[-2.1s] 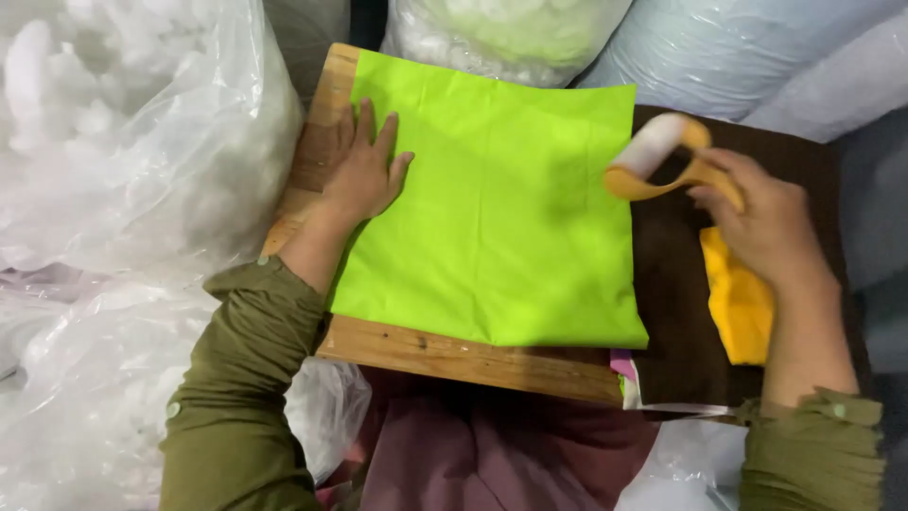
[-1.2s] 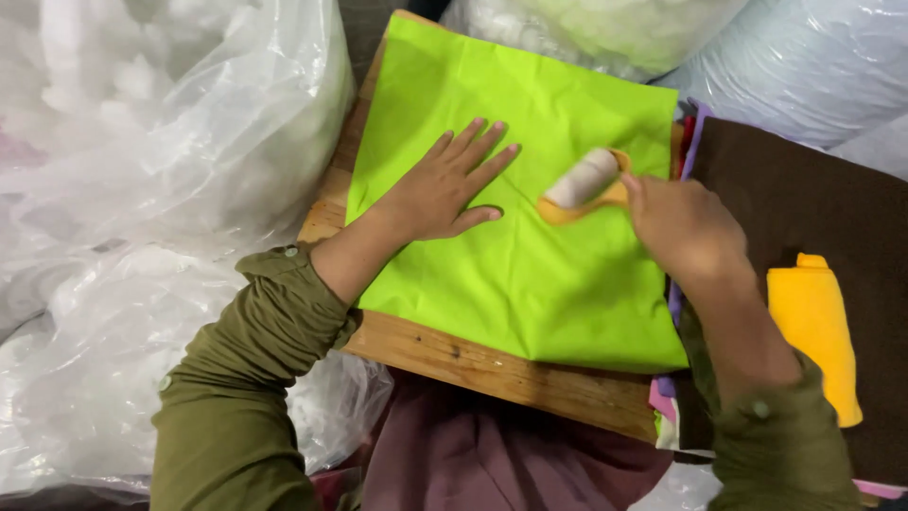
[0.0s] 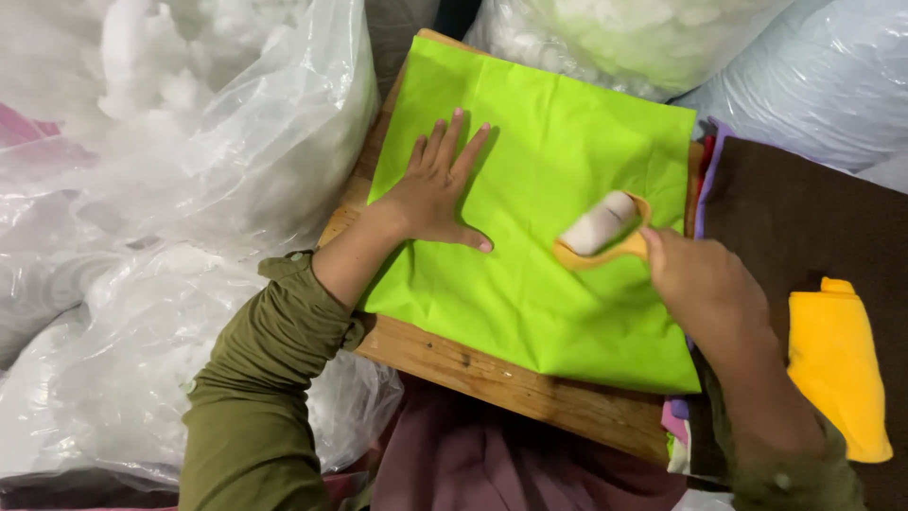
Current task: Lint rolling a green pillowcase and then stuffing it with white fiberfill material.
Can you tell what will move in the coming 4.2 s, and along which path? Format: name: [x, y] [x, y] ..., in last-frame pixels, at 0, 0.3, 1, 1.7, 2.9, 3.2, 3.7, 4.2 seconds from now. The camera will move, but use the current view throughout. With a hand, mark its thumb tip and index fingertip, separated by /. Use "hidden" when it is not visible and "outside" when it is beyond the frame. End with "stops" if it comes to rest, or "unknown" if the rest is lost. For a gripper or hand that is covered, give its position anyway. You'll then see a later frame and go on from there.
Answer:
green pillowcase: [536, 216] [531, 211] [526, 214] [515, 210] [518, 213] [523, 213] [537, 222] [536, 224]
lint roller with yellow handle: [613, 237] [639, 302] [518, 214] [610, 156] [531, 159] [549, 184] [698, 250] [668, 127]
left hand: [489, 257]/[484, 126] [486, 245]/[488, 159] [493, 178]/[505, 151] [545, 352]/[581, 287] [476, 182]/[472, 126] [481, 188]/[469, 134] [517, 227]/[527, 161] [503, 223]/[511, 157]
right hand: [645, 227]/[653, 259] [679, 299]/[693, 328] [541, 202]/[561, 230] [636, 190]/[622, 153] [543, 177]/[535, 155] [564, 206]/[553, 184] [707, 296]/[704, 249] [674, 148]/[669, 115]

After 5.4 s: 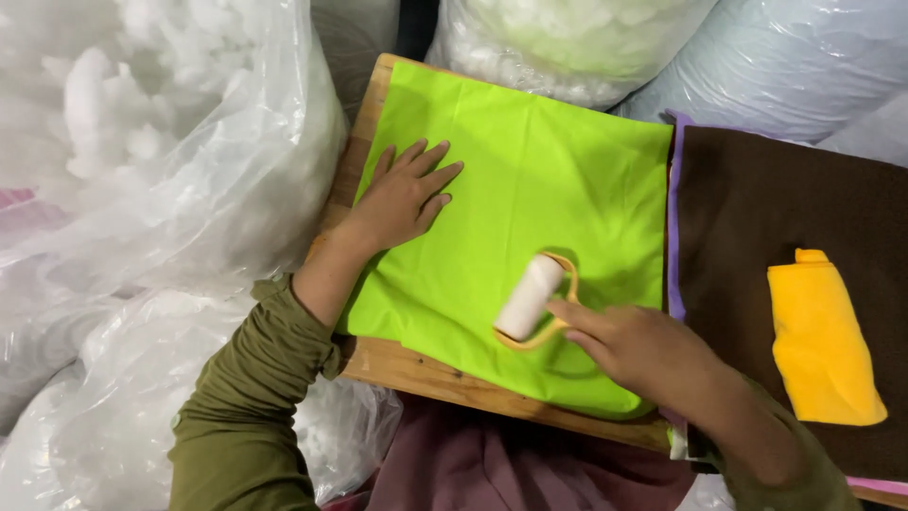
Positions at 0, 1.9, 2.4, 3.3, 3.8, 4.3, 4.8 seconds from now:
green pillowcase: [511, 234] [550, 267] [513, 251] [506, 244] stops
lint roller with yellow handle: [546, 308] [780, 236] [780, 236] [555, 182] [558, 195] [571, 249] [518, 183]
left hand: [446, 197]/[461, 170] [299, 343]/[323, 319] [460, 268]/[488, 238] [468, 209]/[472, 165] [437, 181]/[448, 150] [437, 182]/[450, 152] [424, 179]/[450, 150]
right hand: [576, 335]/[546, 307] [864, 450]/[830, 411] [754, 291]/[775, 242] [579, 192]/[565, 182] [585, 208]/[573, 198] [602, 258]/[576, 223] [538, 189]/[544, 188]

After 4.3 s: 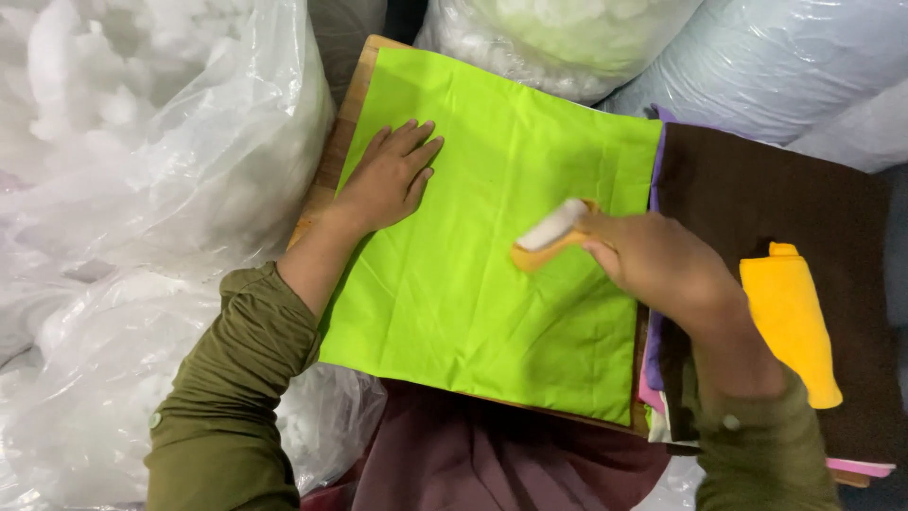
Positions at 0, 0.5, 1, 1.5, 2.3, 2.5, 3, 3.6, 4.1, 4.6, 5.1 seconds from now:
green pillowcase: [492, 236] [497, 234] [499, 235] [496, 229] [500, 227] [499, 227] [502, 235] [496, 249] [487, 266] [499, 290] [512, 307]
lint roller with yellow handle: [560, 238] [511, 172] [568, 302] [468, 232] [561, 122] [595, 176] [747, 200] [744, 219] stops
left hand: [426, 171]/[439, 140] [413, 166]/[440, 138] [443, 183]/[471, 169] [426, 152]/[444, 146] [501, 288]/[522, 231] [498, 267]/[515, 223] [501, 276]/[521, 226] [517, 205]/[533, 187] [491, 166]/[488, 173] [500, 209]/[503, 215] [552, 241]/[584, 182]
right hand: [591, 247]/[566, 213] [529, 179]/[534, 178] [594, 326]/[575, 301] [485, 245]/[477, 243] [576, 131]/[572, 120] [610, 187]/[598, 179] [755, 232]/[766, 200] [596, 142]/[598, 104] [533, 236]/[538, 210] [572, 213]/[577, 222] [570, 236]/[573, 224]

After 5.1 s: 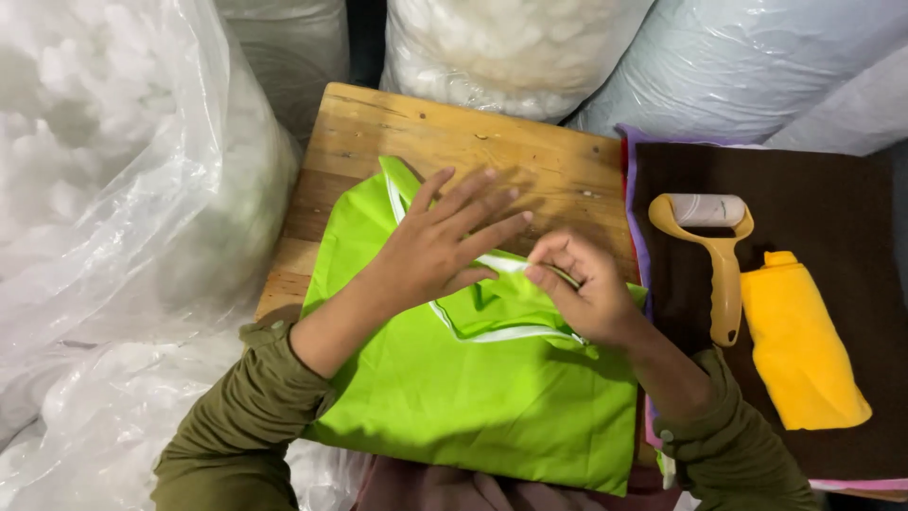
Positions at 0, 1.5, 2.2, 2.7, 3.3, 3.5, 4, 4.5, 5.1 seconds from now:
green pillowcase: [475, 348] [487, 220] [514, 219] [486, 225] [499, 219] [483, 209] [509, 215] [513, 225] [527, 226]
left hand: [508, 277]/[529, 216] [371, 168]/[377, 137] [400, 216]/[435, 202] [411, 203]/[423, 193] [354, 152]/[311, 83] [343, 150]/[315, 94] [386, 184]/[394, 170] [383, 176]/[400, 149] [410, 255]/[460, 177]
right hand: [533, 266]/[534, 253] [602, 234]/[591, 212] [651, 201]/[617, 186] [585, 242]/[573, 224] [651, 193]/[600, 200] [607, 279]/[625, 189] [671, 189]/[666, 196] [683, 175]/[658, 196] [666, 193]/[637, 183]

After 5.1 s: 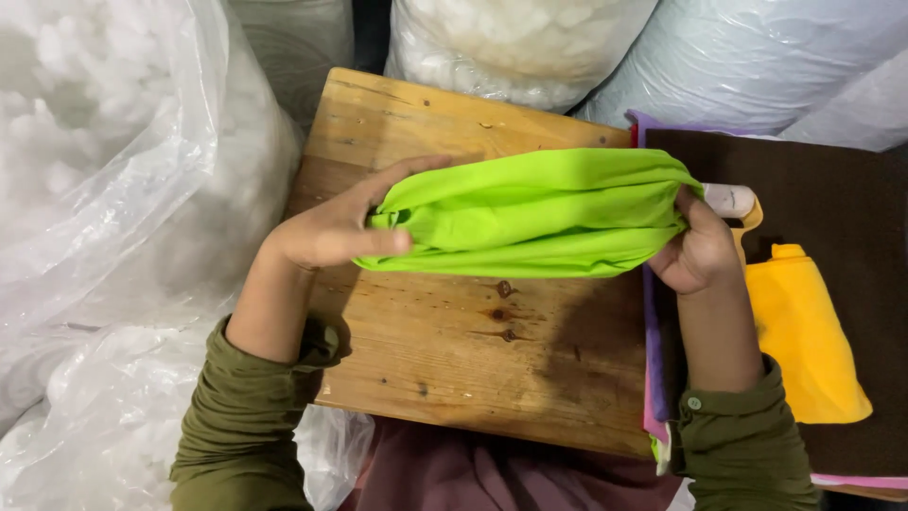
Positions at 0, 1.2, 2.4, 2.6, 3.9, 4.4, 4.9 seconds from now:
green pillowcase: [532, 216] [496, 219] [504, 256] [507, 260] [489, 254] [484, 263] [484, 263]
clear plastic bag of fiberfill: [136, 159] [136, 159] [136, 159] [136, 159] [136, 159] [136, 159] [29, 222]
left hand: [412, 241]/[465, 164] [387, 147]/[386, 95] [402, 248]/[395, 223] [384, 240]/[385, 225] [442, 270]/[459, 212] outside [54, 337]/outside
right hand: [676, 185]/[647, 175] [587, 253]/[610, 207] [581, 324]/[604, 249] [592, 318]/[604, 258] [530, 283]/[521, 221] [259, 219]/[222, 182] [240, 162]/[263, 72]

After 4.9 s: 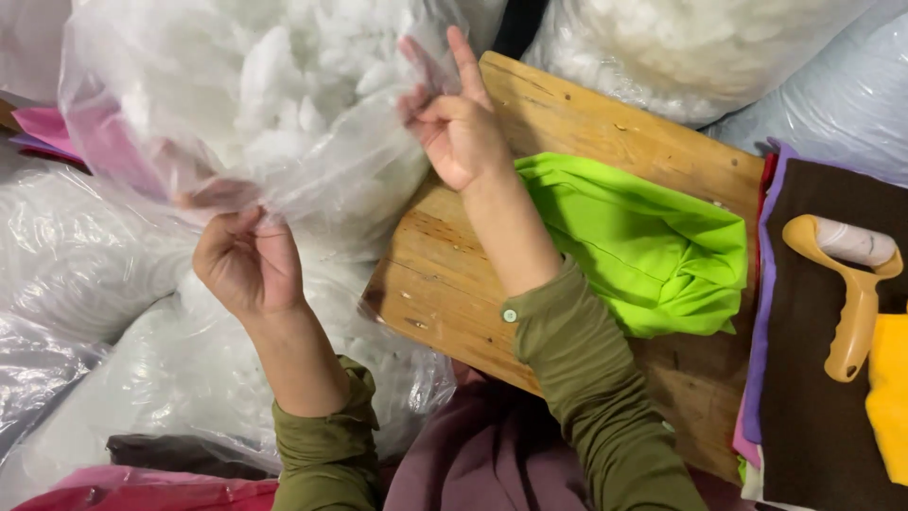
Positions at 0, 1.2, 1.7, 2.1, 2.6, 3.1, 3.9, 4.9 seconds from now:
clear plastic bag of fiberfill: [263, 121] [255, 103] [297, 112] stops
clump of white fiberfill: hidden hidden [312, 70] [346, 84] [353, 59] [536, 49] [644, 224] [649, 215]
left hand: [252, 221]/[179, 159] [42, 191]/outside [318, 159]/[297, 106] [368, 203]/[317, 64] [305, 117]/[287, 51] [274, 90]/[264, 57] [667, 179]/[674, 161] [611, 262]/[675, 173]
right hand: [420, 107]/[451, 33] outside [347, 157]/[304, 37] [367, 144]/[317, 92] [360, 101]/[352, 40] [525, 44]/[550, 4] [649, 255]/[659, 203] [681, 239]/[675, 227]

